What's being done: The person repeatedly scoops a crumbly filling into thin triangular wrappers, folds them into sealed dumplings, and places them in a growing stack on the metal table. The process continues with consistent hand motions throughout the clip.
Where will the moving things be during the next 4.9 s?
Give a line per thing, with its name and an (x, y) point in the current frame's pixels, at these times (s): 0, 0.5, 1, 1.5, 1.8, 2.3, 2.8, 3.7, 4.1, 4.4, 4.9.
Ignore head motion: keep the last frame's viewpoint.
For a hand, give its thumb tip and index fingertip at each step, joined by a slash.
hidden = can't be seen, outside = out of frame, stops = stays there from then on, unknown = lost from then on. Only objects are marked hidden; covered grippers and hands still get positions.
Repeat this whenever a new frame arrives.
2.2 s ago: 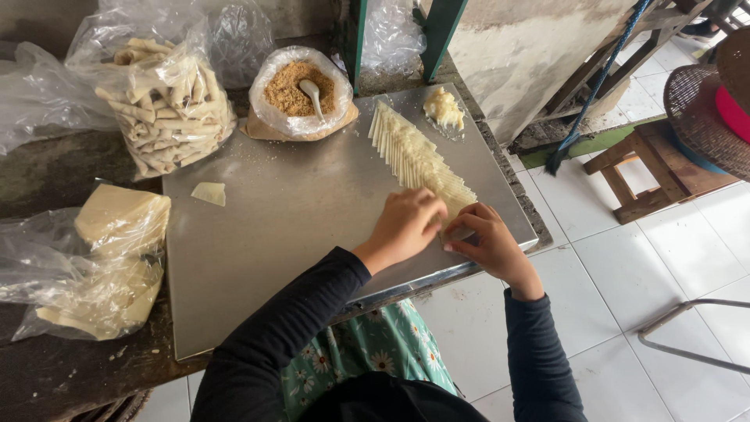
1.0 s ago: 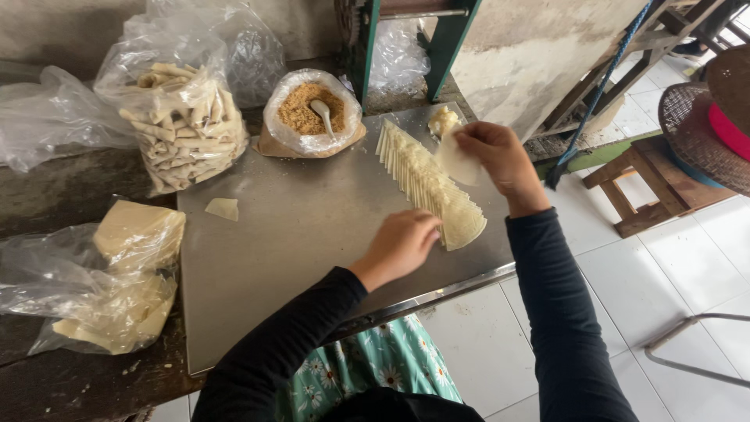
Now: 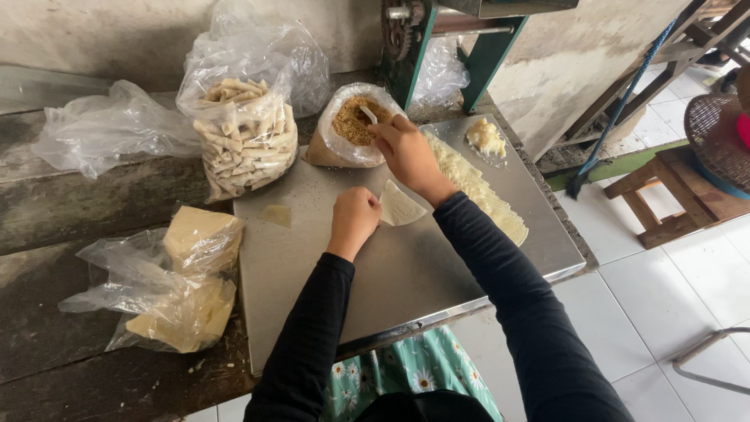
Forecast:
small white plastic spoon: (369, 115) (376, 118) (392, 115) (412, 200) (402, 208) (414, 216) (383, 118) (374, 132) stops
left hand: (381, 202)/(376, 206) (383, 210)/(374, 207) (383, 214)/(375, 206) (379, 215)/(376, 204) (380, 214)/(374, 202) (382, 214)/(376, 202) (385, 200)/(382, 206) (393, 213)/(384, 204) (383, 210)/(382, 205) (391, 214)/(386, 213) (390, 207)/(379, 207)
right hand: (376, 142)/(371, 127) (384, 112)/(383, 106) (425, 111)/(416, 109) (443, 190)/(432, 190) (426, 212)/(420, 206) (444, 230)/(432, 221) (397, 135)/(385, 116) (408, 212)/(409, 207) (405, 220)/(397, 214) (397, 231)/(398, 218) (394, 209)/(399, 206)

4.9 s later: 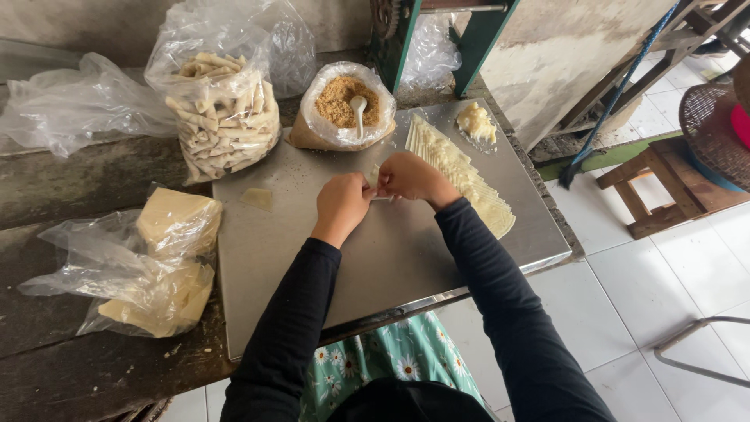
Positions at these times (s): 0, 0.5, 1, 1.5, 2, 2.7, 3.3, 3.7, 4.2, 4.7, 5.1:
thin triangular pastry wrapper: (376, 185) (378, 185) (377, 185) (378, 183) (379, 188) (376, 179) (379, 160) hidden hidden hidden hidden
thin triangular pastry wrapper: (497, 217) (497, 217) (497, 217) (497, 217) (497, 217) (497, 217) (497, 217) (497, 217) (497, 217) (503, 202) (483, 149)
left hand: (376, 191)/(365, 191) (382, 196)/(371, 199) (377, 188)/(370, 188) (371, 184)/(368, 182) (375, 188)/(372, 188) (368, 193)/(376, 181) (376, 165)/(373, 156) (221, 58)/(216, 57) (477, 245)/(474, 241) (488, 234)/(489, 223) (456, 231)/(456, 226)
right hand: (380, 193)/(386, 190) (388, 195)/(390, 191) (383, 188)/(387, 182) (383, 184)/(389, 178) (387, 186)/(387, 183) (397, 191)/(377, 180) (428, 168)/(408, 135) (450, 157)/(440, 133) (498, 214)/(496, 205) (507, 195)/(505, 191) (477, 135)/(478, 130)

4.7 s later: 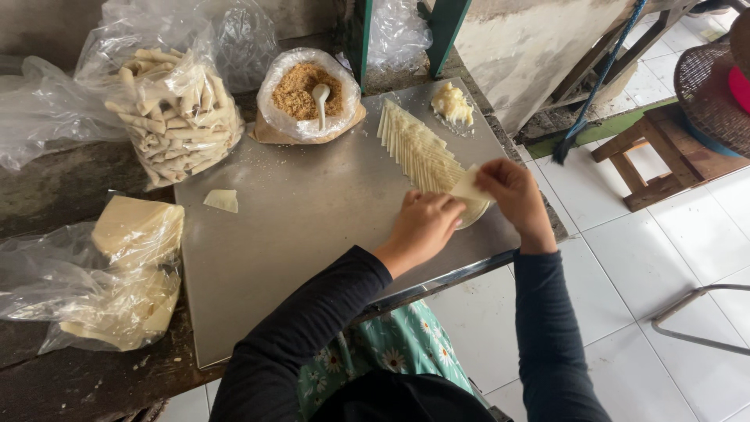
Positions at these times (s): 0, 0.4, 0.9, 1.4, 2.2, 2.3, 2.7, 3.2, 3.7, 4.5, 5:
small white plastic spoon: (321, 100) (321, 100) (321, 100) (305, 75) (360, 100) (366, 129) (364, 176) (370, 185) (357, 104) (301, 96) (301, 96)
thin triangular pastry wrapper: (470, 186) (445, 131) (361, 182) (352, 180) (352, 183) (352, 183) (353, 182) (356, 184) (352, 185) (352, 179) (344, 177)
left hand: (460, 220)/(461, 208) (426, 219)/(426, 213) (344, 185)/(329, 188) (339, 187)/(329, 180) (330, 189)/(328, 176) (330, 188)/(327, 176) (331, 186)/(328, 175) (333, 185)/(328, 175) (332, 177)/(330, 173) (343, 188)/(340, 187) (343, 188)/(338, 184)
right hand: (480, 177)/(478, 173) (444, 116)/(444, 110) (350, 148)/(350, 123) (312, 83)/(309, 75) (397, 89)/(383, 92) (405, 117)/(391, 119) (396, 167)/(384, 167) (399, 194)/(390, 189) (385, 112)/(374, 103) (376, 186)/(382, 182) (355, 193)/(353, 181)

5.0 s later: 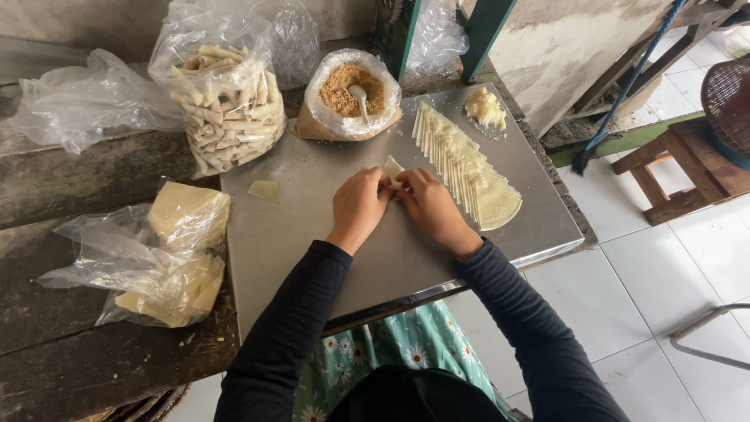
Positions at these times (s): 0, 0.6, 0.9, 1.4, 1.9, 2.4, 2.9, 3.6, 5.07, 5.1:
right hand: (402, 192)/(400, 180) (399, 198)/(395, 189) (399, 201)/(396, 189) (398, 197)/(396, 190) (400, 195)/(398, 188) (397, 182)/(401, 177) (397, 184)/(400, 178) (393, 177)/(401, 171) (399, 178)/(395, 174) (400, 178)/(393, 176)

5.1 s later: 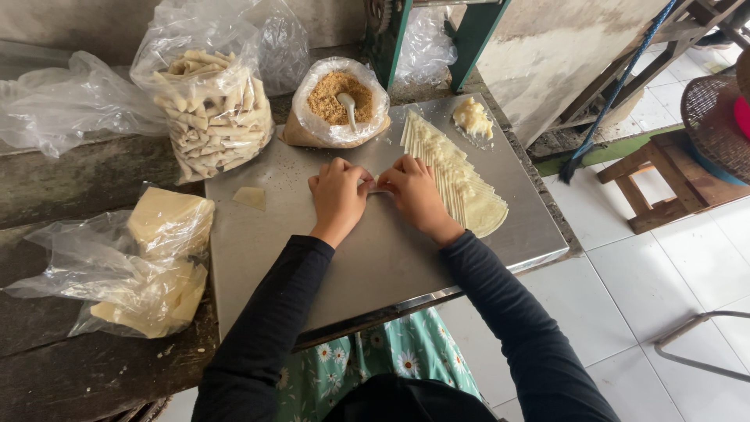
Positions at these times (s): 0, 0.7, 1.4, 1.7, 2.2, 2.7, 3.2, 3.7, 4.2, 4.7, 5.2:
small white plastic spoon: (348, 104) (348, 104) (348, 104) (348, 104) (348, 104) (348, 104) (348, 104) (348, 107) (349, 82) (358, 100) (364, 97)
thin triangular pastry wrapper: (377, 189) (378, 173) hidden hidden hidden hidden hidden hidden hidden hidden hidden
thin triangular pastry wrapper: (485, 212) (485, 212) (485, 212) (485, 212) (487, 213) (492, 161) (397, 149) (372, 195) stops
left hand: (370, 183)/(369, 184) (375, 181)/(370, 175) (235, 42)/(208, 46) (458, 235)/(459, 226) (472, 226)/(467, 220) (476, 246)/(474, 231) (340, 178)/(343, 181) (353, 198)/(346, 187) (357, 203)/(346, 189) (350, 201)/(347, 188) (349, 200)/(347, 188)
right hand: (389, 185)/(383, 183) (398, 173)/(381, 143) (502, 216)/(499, 200) (479, 246)/(477, 235) (483, 227)/(481, 219) (489, 139)/(485, 141) (393, 144)/(393, 141) (356, 137)/(352, 111) (354, 86)/(349, 81) (372, 87)/(366, 86) (383, 83)/(377, 83)

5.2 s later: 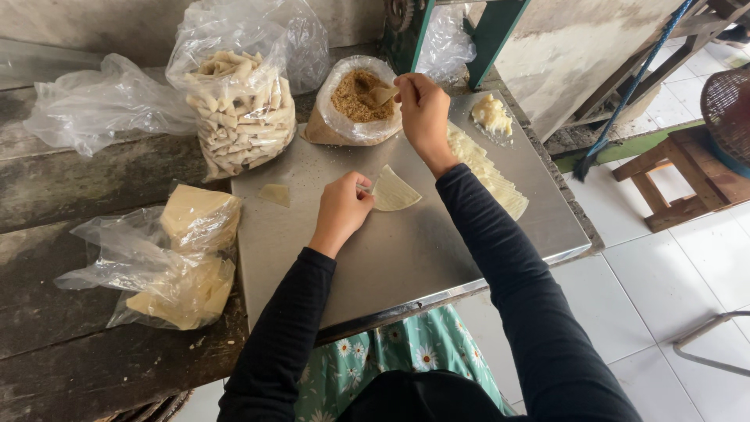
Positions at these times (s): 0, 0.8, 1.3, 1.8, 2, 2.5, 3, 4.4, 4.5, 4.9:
small white plastic spoon: (383, 94) (401, 152) (401, 196) (420, 190) (410, 127) (369, 103) stops
left hand: (369, 197)/(366, 184) (368, 199)/(365, 185) (367, 200)/(367, 185) (370, 198)/(367, 184) (371, 192)/(367, 185) (385, 195)/(380, 188) (387, 199)/(382, 198) (390, 204)/(377, 202) (387, 197)/(380, 196) (386, 196)/(379, 195)
right hand: (405, 80)/(398, 80) (444, 137)/(429, 140) (430, 197)/(422, 194) (451, 197)/(443, 195) (440, 143)/(434, 138) (403, 154)/(407, 137) (412, 201)/(420, 195) (394, 199)/(391, 196) (390, 194)/(390, 192) (394, 192)/(395, 190)

